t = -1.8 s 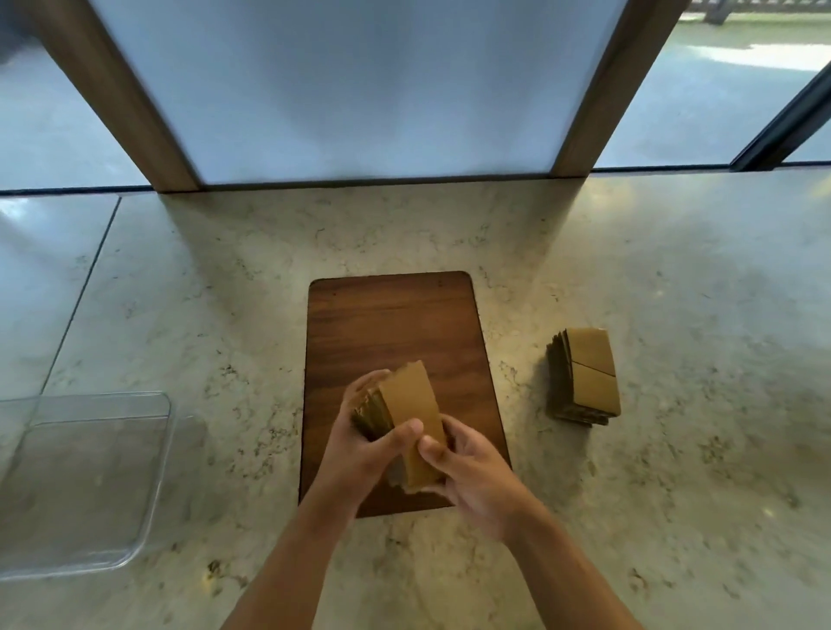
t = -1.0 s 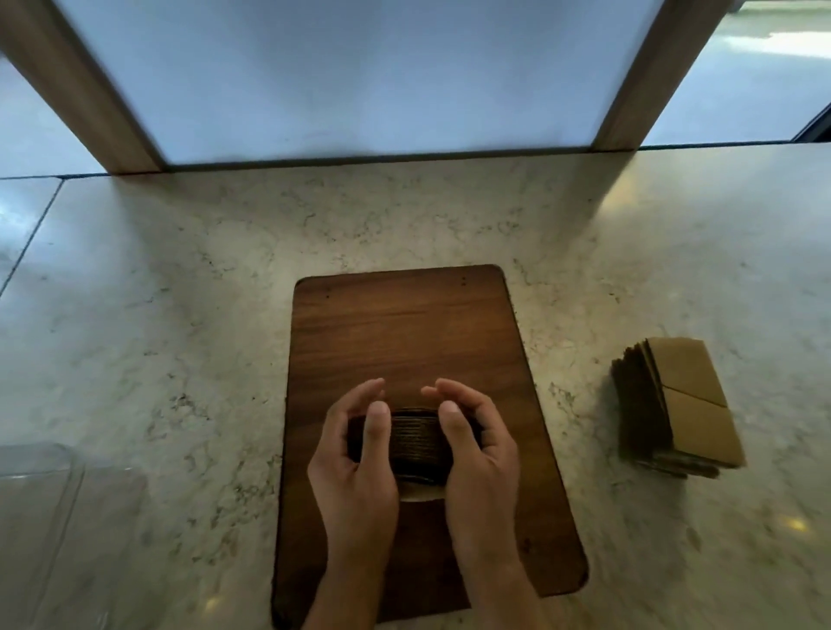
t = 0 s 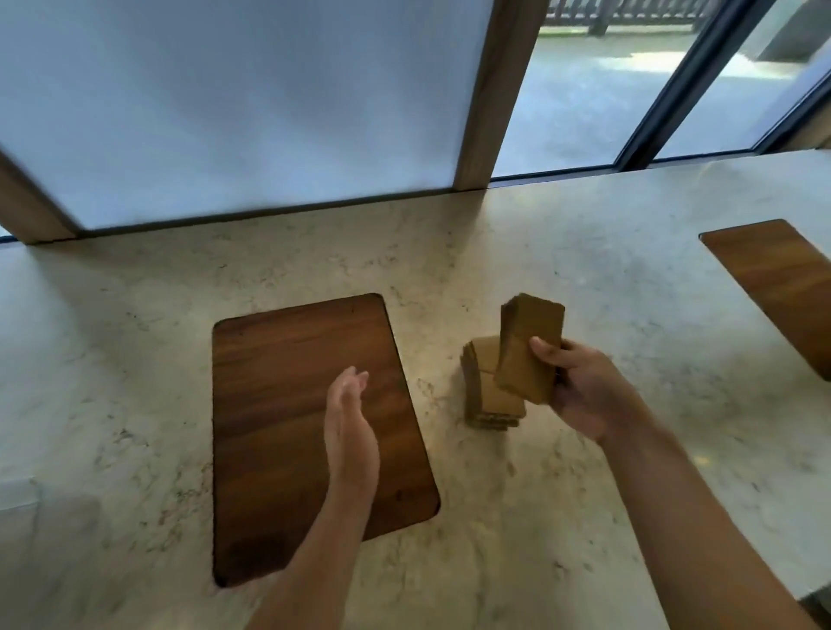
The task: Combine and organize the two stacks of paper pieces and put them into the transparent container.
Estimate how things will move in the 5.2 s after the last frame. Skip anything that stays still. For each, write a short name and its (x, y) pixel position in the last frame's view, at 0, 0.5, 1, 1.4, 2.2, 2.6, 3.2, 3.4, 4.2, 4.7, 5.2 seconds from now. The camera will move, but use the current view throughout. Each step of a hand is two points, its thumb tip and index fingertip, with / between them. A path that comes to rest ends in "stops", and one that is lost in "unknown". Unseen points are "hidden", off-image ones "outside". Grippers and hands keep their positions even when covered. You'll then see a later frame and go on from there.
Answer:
stack of brown paper pieces: (530, 347) (528, 368) (511, 369) (499, 369) (367, 395) (296, 440) (306, 430) (320, 425) (336, 431) (328, 427) (326, 425)
stack of brown paper pieces: (491, 383) (491, 383) (504, 397) (497, 400) (381, 366) (300, 402) (304, 398) (315, 391) (332, 391) (323, 389) (320, 388)
left hand: (349, 381)/(359, 366) (474, 327)/(461, 326) (485, 317)/(476, 329) (479, 322)/(501, 347) (342, 397)/(371, 383) (257, 464)/(218, 404) (281, 416)/(268, 373) (281, 405)/(270, 371) (305, 406)/(307, 385) (281, 408)/(293, 378) (274, 397)/(288, 367)
right hand: (527, 344)/(519, 340) (528, 361)/(516, 360) (515, 346)/(497, 356) (499, 361)/(495, 371) (356, 407)/(377, 355) (305, 477)/(298, 364) (333, 462)/(296, 368) (329, 463)/(342, 348) (369, 387)/(375, 350) (357, 371)/(340, 347) (358, 369)/(344, 345)

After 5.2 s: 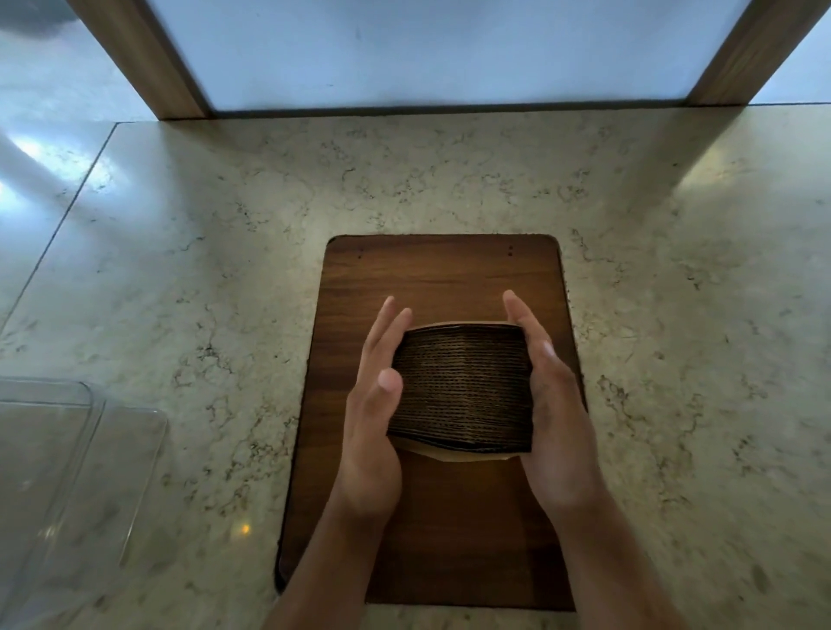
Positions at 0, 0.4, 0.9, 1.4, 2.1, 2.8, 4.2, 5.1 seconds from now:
stack of brown paper pieces: (461, 418) (473, 409) (472, 411) (459, 404) (425, 401) outside outside outside
stack of brown paper pieces: (461, 357) (473, 351) (473, 349) (448, 348) (435, 345) outside outside outside
transparent container: (60, 494) (60, 494) (60, 494) (60, 494) (60, 494) (56, 477) outside outside
left hand: (395, 356)/(413, 314) (446, 364)/(428, 303) (451, 348)/(441, 318) (442, 355)/(418, 305) (394, 341)/(395, 304) outside outside outside
right hand: (536, 342)/(503, 299) (534, 337)/(536, 283) (479, 379)/(499, 294) (463, 452)/(438, 304) (436, 458)/(448, 316) outside outside outside/(19, 398)

